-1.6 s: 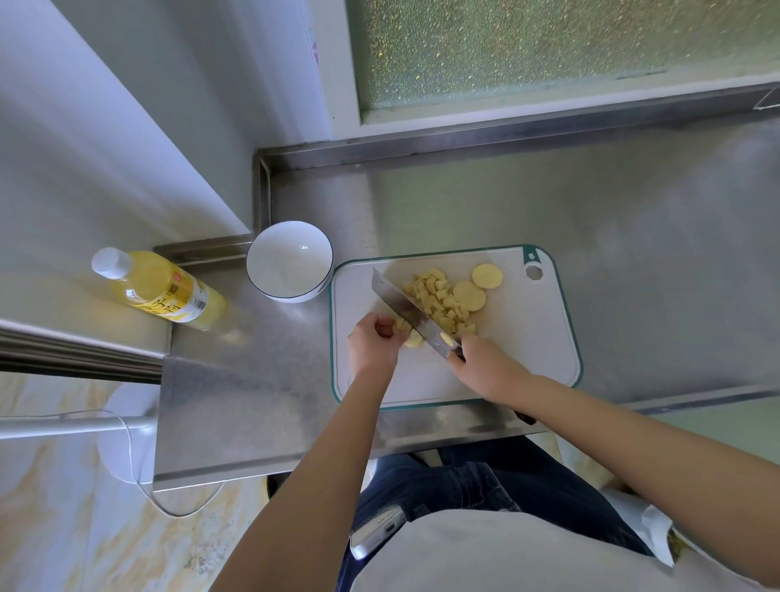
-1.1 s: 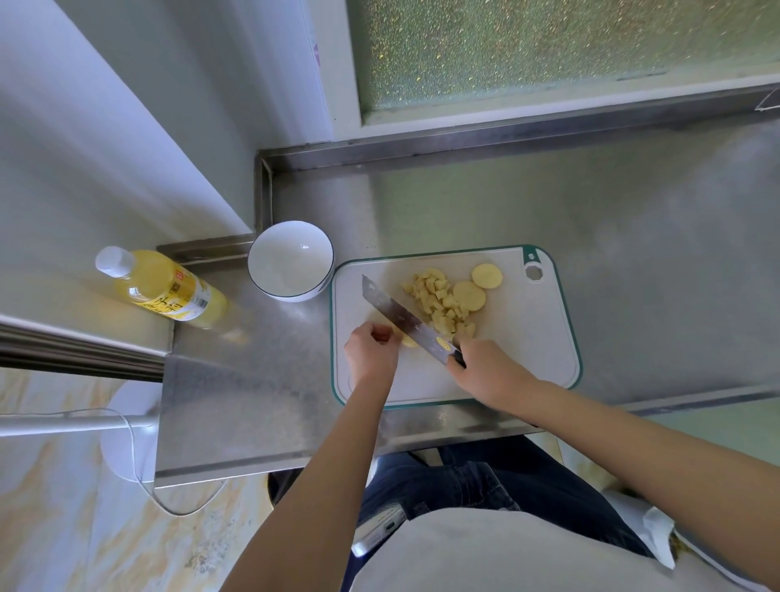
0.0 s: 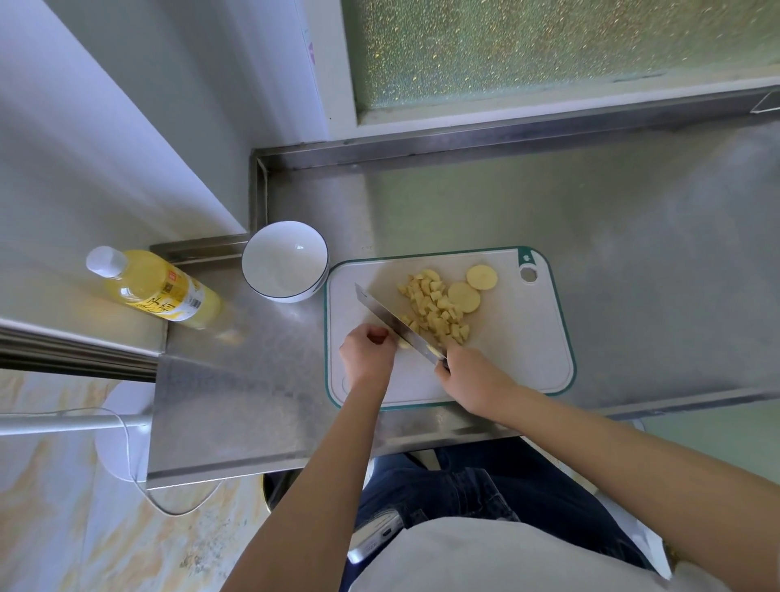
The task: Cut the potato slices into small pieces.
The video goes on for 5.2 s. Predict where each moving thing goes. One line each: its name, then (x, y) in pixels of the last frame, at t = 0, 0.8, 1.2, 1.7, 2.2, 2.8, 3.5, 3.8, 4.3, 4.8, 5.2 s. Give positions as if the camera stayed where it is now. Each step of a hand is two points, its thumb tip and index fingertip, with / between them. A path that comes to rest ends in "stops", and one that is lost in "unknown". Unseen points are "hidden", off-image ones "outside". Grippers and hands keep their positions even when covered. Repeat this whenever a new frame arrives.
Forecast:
steel cleaver with black handle: (412, 337) (502, 281) (541, 260) (542, 257) (546, 256) (524, 273) (421, 333) (442, 322) (440, 328) (429, 331) (427, 332)
round potato slice: (463, 297) (463, 297) (463, 297) (460, 278) (476, 278) (453, 299) (352, 357) (363, 347) (408, 341) stops
pile of diced potato: (433, 308) (433, 308) (433, 308) (433, 308) (433, 308) (433, 308) (436, 305) (448, 300) stops
left hand: (389, 336)/(390, 332) (423, 316)/(408, 293) (478, 306)/(458, 268) (460, 271)/(455, 263) (483, 285)/(481, 261) (460, 300)/(457, 287) (358, 359)/(352, 351) (366, 349)/(362, 342) (421, 350)/(395, 327) (406, 352)/(394, 330) (402, 348)/(393, 338)
right hand: (442, 359)/(445, 367) (522, 312)/(533, 322) (557, 291)/(562, 300) (559, 285)/(578, 292) (562, 286)/(582, 290) (542, 302)/(559, 309) (443, 356)/(454, 365) (464, 348)/(466, 358) (461, 358)/(464, 368) (451, 364)/(456, 369) (447, 368)/(451, 372)

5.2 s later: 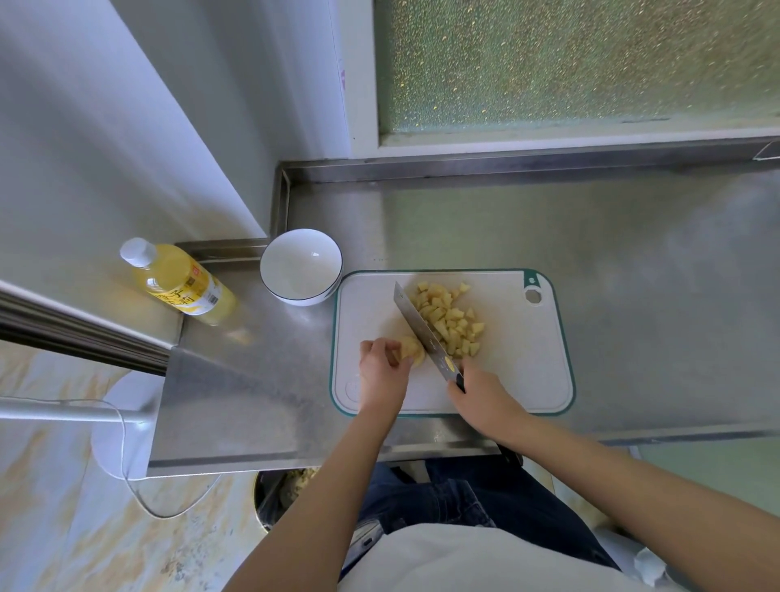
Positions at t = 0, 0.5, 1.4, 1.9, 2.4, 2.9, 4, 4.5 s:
left hand: (407, 357)/(398, 348) (418, 364)/(402, 327) (411, 350)/(394, 334) (410, 349)/(394, 337) (411, 349)/(395, 338) (410, 351)/(395, 339) (404, 350)/(390, 344) (402, 351)/(391, 345)

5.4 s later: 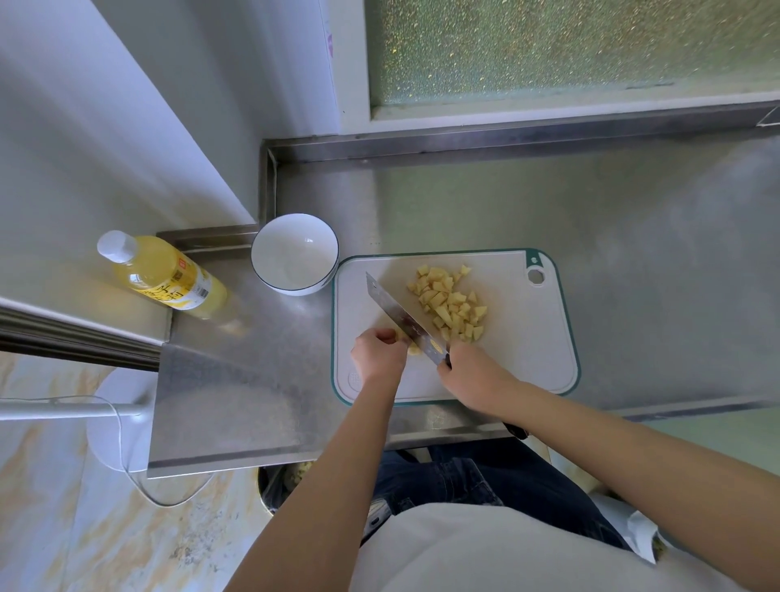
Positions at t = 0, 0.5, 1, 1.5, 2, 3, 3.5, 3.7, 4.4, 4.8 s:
steel cleaver with black handle: (418, 333) (417, 331) (449, 317) (457, 324) (440, 336) (441, 336) (431, 342) stops
left hand: (402, 342)/(394, 332) (405, 340)/(397, 333) (401, 351)/(422, 312) (414, 346)/(413, 319) (406, 356)/(397, 328) (413, 350)/(398, 332) (411, 350)/(397, 330) (411, 351)/(396, 329) (413, 352)/(395, 328) (405, 352)/(394, 338)
right hand: (441, 359)/(449, 372) (439, 359)/(444, 369) (472, 346)/(480, 359) (478, 358)/(490, 370) (461, 366)/(468, 379) (466, 360)/(479, 374) (458, 367)/(467, 380) (456, 367)/(466, 381) (454, 368)/(461, 380) (454, 363)/(463, 374)

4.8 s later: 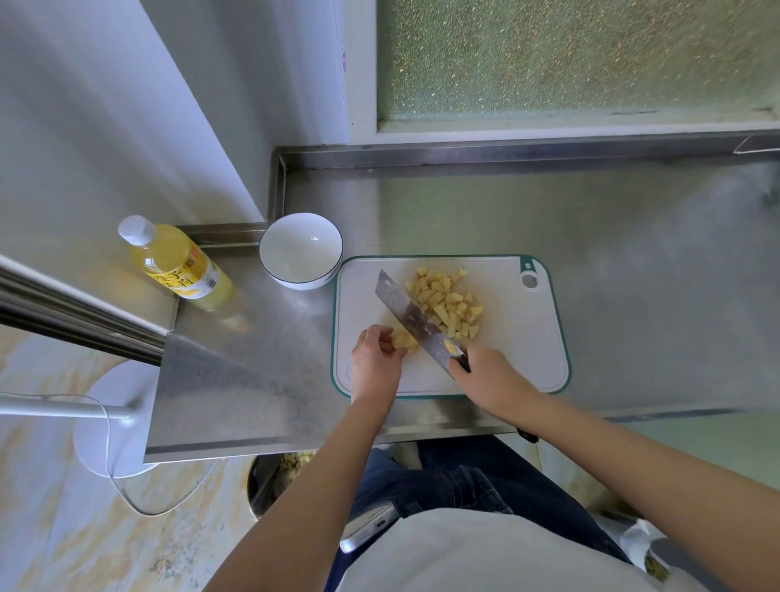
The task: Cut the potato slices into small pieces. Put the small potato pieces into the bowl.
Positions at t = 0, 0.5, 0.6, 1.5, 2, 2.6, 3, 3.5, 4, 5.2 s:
steel cleaver with black handle: (429, 333) (421, 341) (419, 341) (429, 337) (472, 336) (453, 351) (436, 351) (390, 277) (372, 258) (473, 321)
left hand: (403, 348)/(393, 334) (397, 345)/(395, 341) (397, 345)/(395, 341) (396, 347)/(391, 332) (410, 359)/(397, 323) (410, 349)/(402, 315) (403, 340)/(392, 304) (357, 265)/(340, 231) (306, 275)/(304, 242) (440, 303)/(424, 279)
right hand: (450, 356)/(458, 368) (445, 363)/(457, 378) (443, 364)/(454, 378) (448, 362)/(455, 378) (491, 356)/(514, 378) (463, 373)/(480, 393) (447, 371)/(468, 390) (404, 296)/(423, 312) (390, 278)/(411, 289) (471, 341)/(473, 358)

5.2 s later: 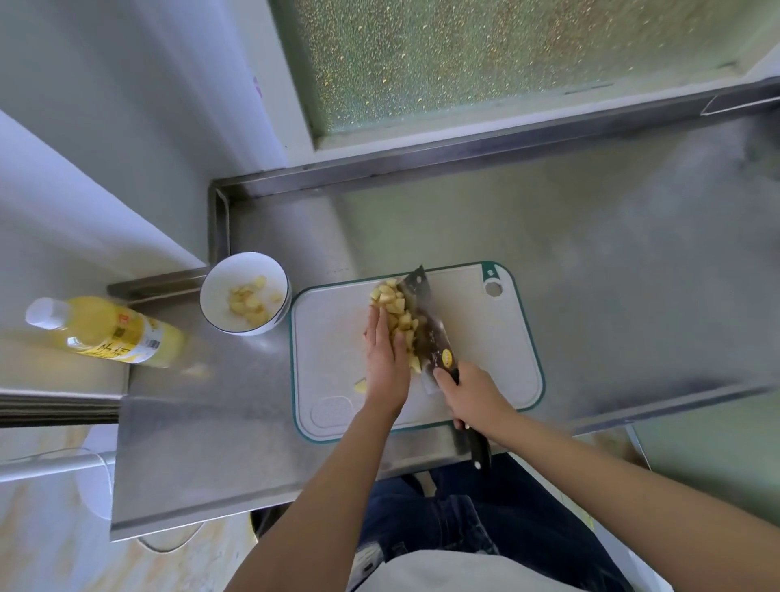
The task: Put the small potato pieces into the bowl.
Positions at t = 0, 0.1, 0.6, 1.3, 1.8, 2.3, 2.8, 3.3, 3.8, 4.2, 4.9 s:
steel cleaver with black handle: (434, 345) (427, 347) (394, 342) (276, 295) (287, 298) (291, 300) (392, 255) (395, 319) (377, 306) (407, 344) (463, 348)
white bowl with dark rim: (245, 294) (245, 294) (245, 294) (245, 294) (245, 294) (245, 294) (245, 294) (245, 294) (246, 294) (250, 295) (303, 318)
pile of diced potato: (400, 317) (396, 314) (366, 301) (238, 261) (237, 273) (236, 285) (235, 298) (235, 298) (235, 298) (244, 295) (301, 319)
left hand: (399, 329)/(381, 304) (397, 330)/(382, 305) (366, 321)/(352, 298) (246, 277)/(231, 260) (257, 265)/(245, 240) (245, 292)/(249, 262) (293, 334)/(309, 307) (324, 351)/(318, 323) (277, 344)/(272, 316) (265, 342)/(270, 324) (318, 375)/(329, 354)
right hand: (434, 367)/(438, 385) (429, 372)/(435, 388) (402, 370)/(400, 386) (291, 316)/(295, 333) (300, 321)/(304, 328) (320, 325)/(333, 320) (411, 278)/(420, 292) (423, 328)/(433, 332) (412, 315)/(422, 317) (491, 366)/(464, 353) (477, 361)/(487, 389)

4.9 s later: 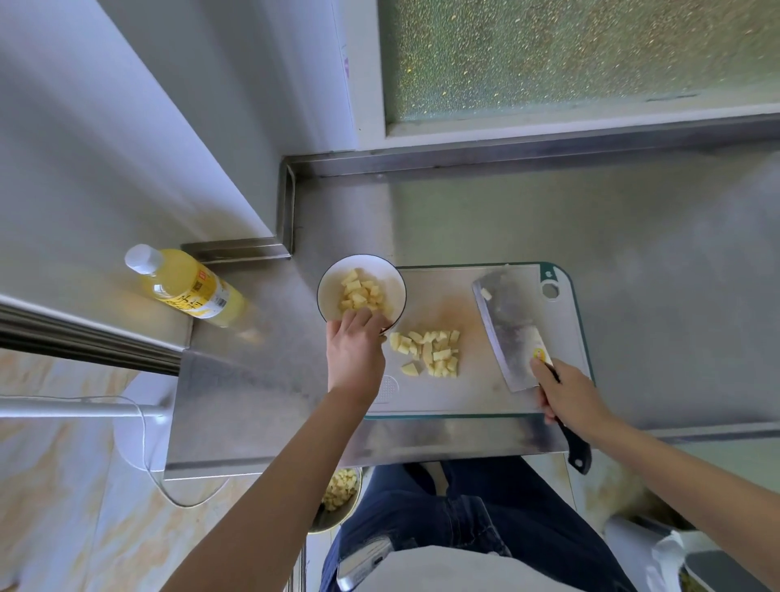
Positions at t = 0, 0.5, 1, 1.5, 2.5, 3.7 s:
steel cleaver with black handle: (517, 344) (497, 365) (456, 375) (463, 362) (414, 317) (458, 334)
left hand: (370, 352)/(384, 333) (405, 360)/(408, 334) (426, 336)/(421, 311) (446, 313)/(440, 289) (360, 274)/(359, 256) (421, 353)/(409, 350)
right hand: (530, 358)/(539, 387) (503, 384)/(505, 413) (457, 393)/(460, 424) (457, 381)/(454, 411) (430, 340)/(437, 364) (468, 350)/(479, 381)

